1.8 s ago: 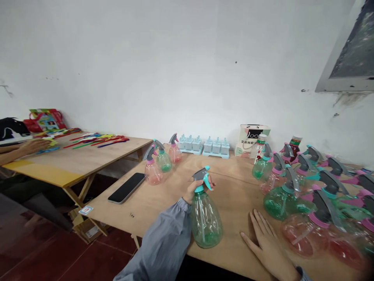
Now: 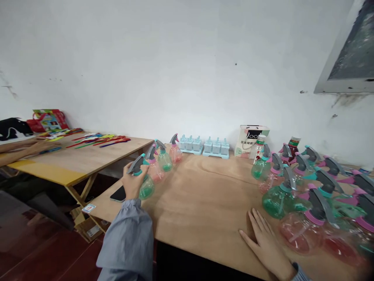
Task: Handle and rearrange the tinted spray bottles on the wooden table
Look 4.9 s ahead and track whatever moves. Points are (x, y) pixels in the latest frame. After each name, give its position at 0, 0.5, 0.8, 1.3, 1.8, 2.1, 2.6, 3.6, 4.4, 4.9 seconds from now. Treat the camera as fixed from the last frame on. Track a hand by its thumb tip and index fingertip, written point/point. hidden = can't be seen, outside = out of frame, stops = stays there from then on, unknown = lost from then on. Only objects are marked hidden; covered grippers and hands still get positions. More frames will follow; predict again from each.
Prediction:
pink spray bottle: (303, 227) (303, 227) (280, 220) (225, 203) (220, 193) (218, 201) (212, 212) (202, 195) (189, 154) (190, 154)
green spray bottle: (278, 198) (278, 198) (278, 198) (278, 198) (263, 196) (255, 195) (255, 195) (255, 196) (243, 196) (234, 192)
left hand: (145, 166)/(134, 165) (181, 170)/(181, 168) (243, 213)/(241, 196) (227, 181)/(227, 173) (207, 171)/(210, 166) (204, 171)/(212, 171) (208, 176)/(216, 183) (207, 176)/(208, 171) (196, 155)/(186, 151) (217, 171)/(210, 157)

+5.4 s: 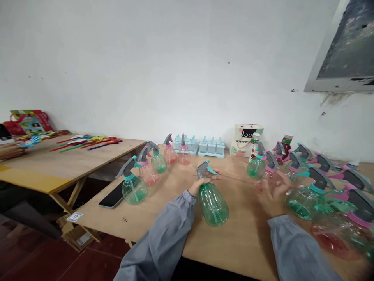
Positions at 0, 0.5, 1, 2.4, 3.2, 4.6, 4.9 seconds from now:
green spray bottle: (212, 200) (214, 202) (214, 207) (175, 164) stops
pink spray bottle: (266, 177) (267, 177) (261, 179) (239, 186) (209, 194) hidden (210, 199)
green spray bottle: (256, 165) (256, 165) (256, 165) (256, 165) (256, 164) (238, 191) (237, 191)
left hand: (212, 179)/(217, 174) (208, 179)/(210, 181) (209, 179)/(213, 181) (182, 153)/(167, 146) (216, 179)/(215, 164) unknown
right hand: (262, 181)/(277, 172) (260, 178)/(274, 172) (254, 180)/(268, 172) (239, 189)/(243, 178) (253, 159)/(268, 155) (235, 193)/(243, 182) (235, 193)/(242, 183)

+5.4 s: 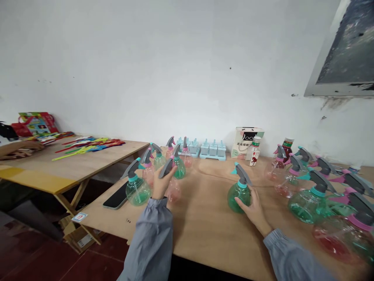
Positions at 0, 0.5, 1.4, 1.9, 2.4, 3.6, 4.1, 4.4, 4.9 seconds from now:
pink spray bottle: (171, 186) (169, 178) stops
green spray bottle: (240, 194) (239, 194) (214, 202) (216, 212) (214, 216) (158, 196) stops
pink spray bottle: (343, 233) (343, 233) (343, 233) hidden hidden (244, 188) (242, 191) (237, 197) (223, 197)
left hand: (178, 167)/(175, 168) (169, 162)/(156, 157) (213, 179)/(215, 174) (215, 179)/(219, 185) (216, 182)/(222, 187) (164, 176)/(145, 169) (175, 199)/(156, 184) (244, 191)/(238, 175) (223, 178)/(219, 173)
right hand: (236, 196)/(243, 186) (236, 196)/(244, 186) (280, 203)/(292, 191) unknown

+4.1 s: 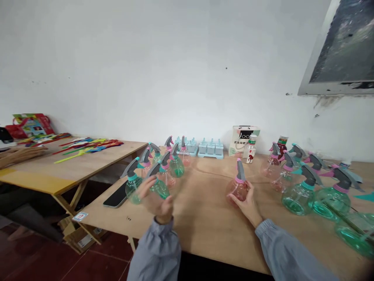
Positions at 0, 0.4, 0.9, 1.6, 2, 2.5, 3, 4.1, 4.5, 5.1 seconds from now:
pink spray bottle: (238, 187) (233, 193) (220, 193) (220, 202) (218, 207) (216, 206) (212, 200) (200, 156) (201, 153) (201, 153)
green spray bottle: (299, 196) (299, 196) (299, 196) (249, 190) (248, 189) (247, 190) (248, 189) (246, 189) (245, 188) (215, 189)
left hand: (173, 196)/(155, 182) (240, 187)/(234, 172) (219, 175)/(216, 171) (214, 173)/(215, 173) (210, 170)/(213, 176) (211, 172)/(213, 175) (203, 169)/(206, 173) (201, 162)/(197, 151) (209, 160)/(202, 150) (216, 175)/(213, 165)
right hand: (231, 194)/(244, 181) (225, 205)/(233, 185) (315, 193)/(346, 190) (246, 186)/(251, 179) (247, 186)/(252, 178) (247, 186)/(252, 179) (247, 186)/(252, 179) (243, 189)/(249, 179) (244, 190)/(249, 179) (271, 178)/(293, 172)

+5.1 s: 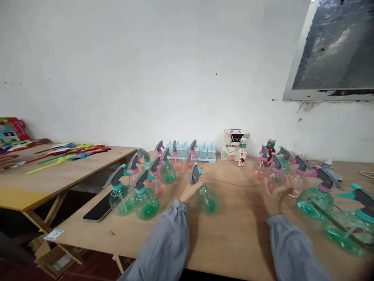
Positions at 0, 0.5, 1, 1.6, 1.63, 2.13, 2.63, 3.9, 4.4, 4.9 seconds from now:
green spray bottle: (206, 195) (202, 200) (202, 198) (201, 199) (201, 199) (186, 186) (187, 171) (189, 167) stops
pink spray bottle: (274, 180) (267, 178) (238, 186) (238, 186) (238, 186) (239, 186) (237, 187) (206, 197) (207, 198) (207, 202)
pink spray bottle: (262, 167) (262, 167) (262, 167) (262, 167) (262, 167) (262, 167) (262, 167) (261, 167) (241, 194) (241, 195)
left hand: (208, 180)/(205, 170) (198, 174)/(201, 179) (196, 173)/(199, 180) (199, 175)/(201, 178) (199, 175)/(201, 179) (194, 178)/(186, 165) (190, 171)/(184, 163) (213, 180)/(212, 174) (203, 174)/(205, 181) (205, 174)/(207, 182)
right hand: (262, 180)/(282, 174) (257, 178)/(276, 175) (233, 191)/(246, 180) (233, 191)/(246, 181) (233, 192)/(246, 181) (231, 192)/(247, 181) (229, 194)/(242, 182) (252, 162)/(265, 162) (235, 194)/(244, 188) (235, 194)/(243, 187)

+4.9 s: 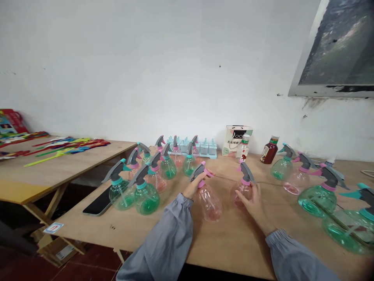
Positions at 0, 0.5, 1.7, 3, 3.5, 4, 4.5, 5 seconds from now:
pink spray bottle: (209, 198) (208, 199) (182, 177) (184, 173) stops
pink spray bottle: (243, 191) (244, 190) (244, 191) (206, 199) (206, 198) (211, 205) (209, 207) (209, 210)
green spray bottle: (349, 226) (349, 226) (349, 226) hidden (245, 186) stops
left hand: (207, 171)/(208, 178) (203, 169)/(208, 180) (186, 158)/(181, 154) (214, 179)/(214, 174) (205, 178)/(208, 173) (208, 175)/(208, 179) (203, 173)/(205, 179) (207, 175)/(210, 181)

